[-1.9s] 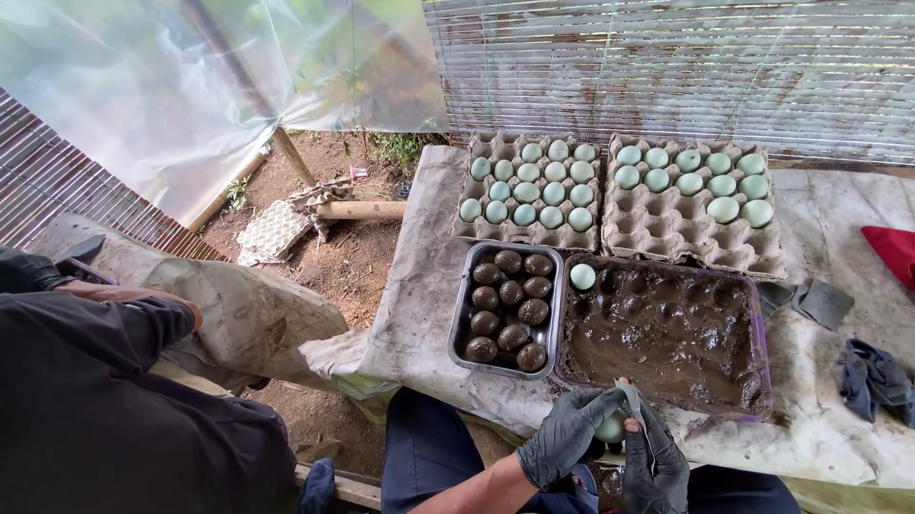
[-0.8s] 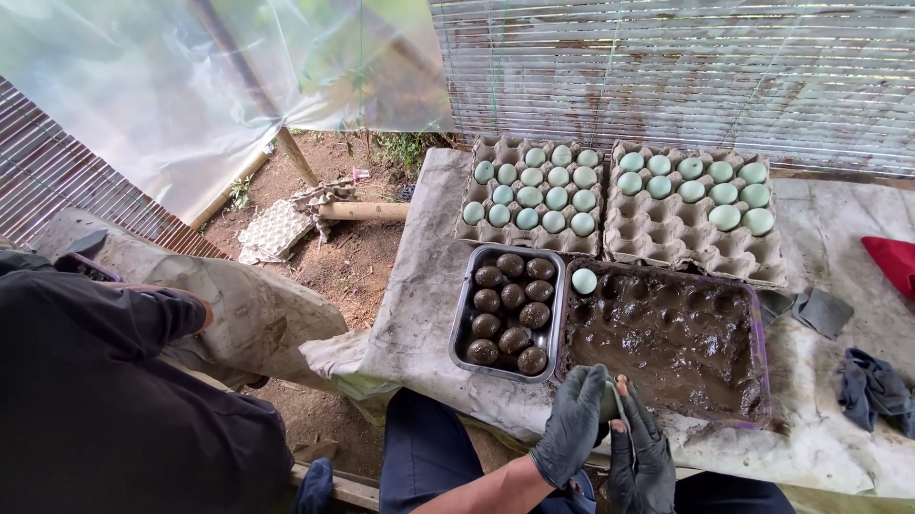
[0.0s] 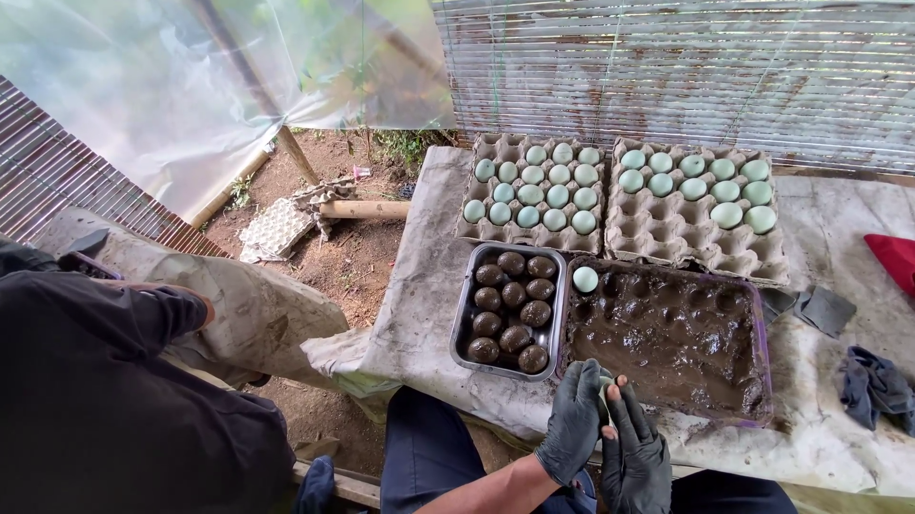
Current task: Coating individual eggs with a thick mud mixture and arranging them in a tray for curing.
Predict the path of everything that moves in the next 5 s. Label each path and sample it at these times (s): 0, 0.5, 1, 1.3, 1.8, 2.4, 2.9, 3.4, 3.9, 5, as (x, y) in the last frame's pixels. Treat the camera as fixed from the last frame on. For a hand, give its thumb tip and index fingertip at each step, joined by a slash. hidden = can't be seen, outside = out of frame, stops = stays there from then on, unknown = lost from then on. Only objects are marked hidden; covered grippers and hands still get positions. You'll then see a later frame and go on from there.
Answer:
pale green duck egg: (600, 398) (609, 404) (613, 409) (612, 418) (605, 404) (592, 404) (600, 415) (597, 411) (595, 409) (599, 416)
gray sandpaper piece: (605, 395) (619, 391) (625, 390) (623, 387) (618, 398) (597, 403) (608, 399) stops
left hand: (596, 366)/(606, 383) (608, 374)/(615, 383) (599, 369)/(604, 380) (611, 382)/(617, 394) (601, 376)/(610, 386) (590, 372)/(597, 385) (596, 385)/(613, 390) stops

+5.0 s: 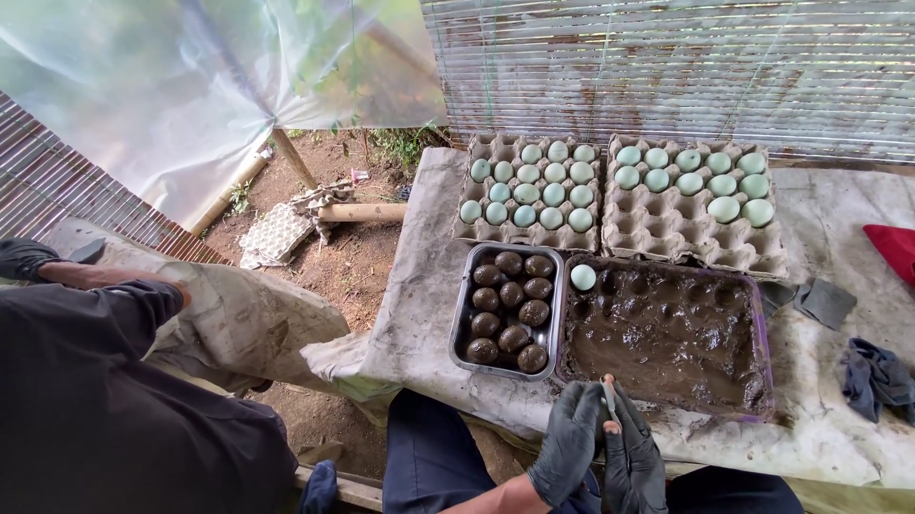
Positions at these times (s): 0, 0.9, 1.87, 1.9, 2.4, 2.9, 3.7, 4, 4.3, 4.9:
pale green duck egg: (600, 414) (600, 419) (584, 401) (583, 403) (594, 412) (591, 417) (586, 423) (586, 425) (587, 433) (583, 439)
gray sandpaper piece: (610, 404) (607, 404) (592, 399) (592, 401) (604, 401) (601, 405) (596, 405) (595, 408) (597, 410) (592, 416)
left hand: (593, 383)/(603, 396) (597, 393)/(612, 405) (576, 371)/(589, 375) (577, 373)/(589, 379) (589, 384)/(601, 392) (584, 388)/(597, 391) (581, 391)/(595, 391) (581, 405)/(588, 398) (581, 400)/(592, 407) (578, 401)/(587, 399)
right hand: (608, 422)/(609, 386) (611, 425)/(607, 389) (591, 418)/(592, 379) (593, 418)/(593, 380) (604, 422)/(604, 390) (601, 424)/(601, 398) (598, 423)/(598, 398) (597, 426)/(595, 397) stops

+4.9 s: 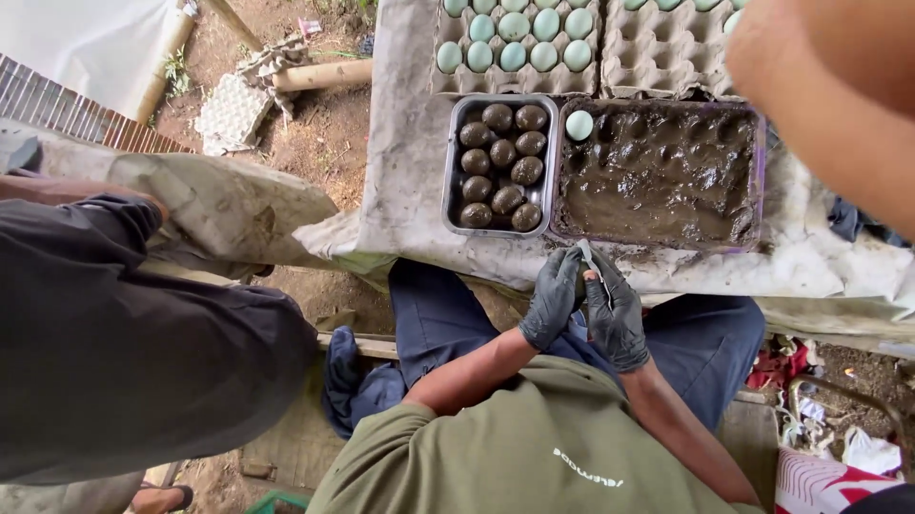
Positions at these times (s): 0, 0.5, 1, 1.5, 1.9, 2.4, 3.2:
pale green duck egg: (579, 281) (590, 280) (596, 287) (598, 297) stops
gray sandpaper piece: (589, 260) (600, 252) (606, 253) (610, 262) (611, 258) stops
left hand: (575, 248)/(583, 245) (587, 247)/(596, 260) (600, 260)/(610, 259) (602, 270)/(611, 274) (604, 269)/(605, 284) (609, 268)/(617, 279) (608, 266)/(618, 277)
right hand: (590, 267)/(588, 240) (596, 264)/(593, 234) (616, 265)/(615, 240) (624, 262)/(616, 234) (623, 260)/(620, 233) (625, 259)/(618, 230) (618, 260)/(611, 231)

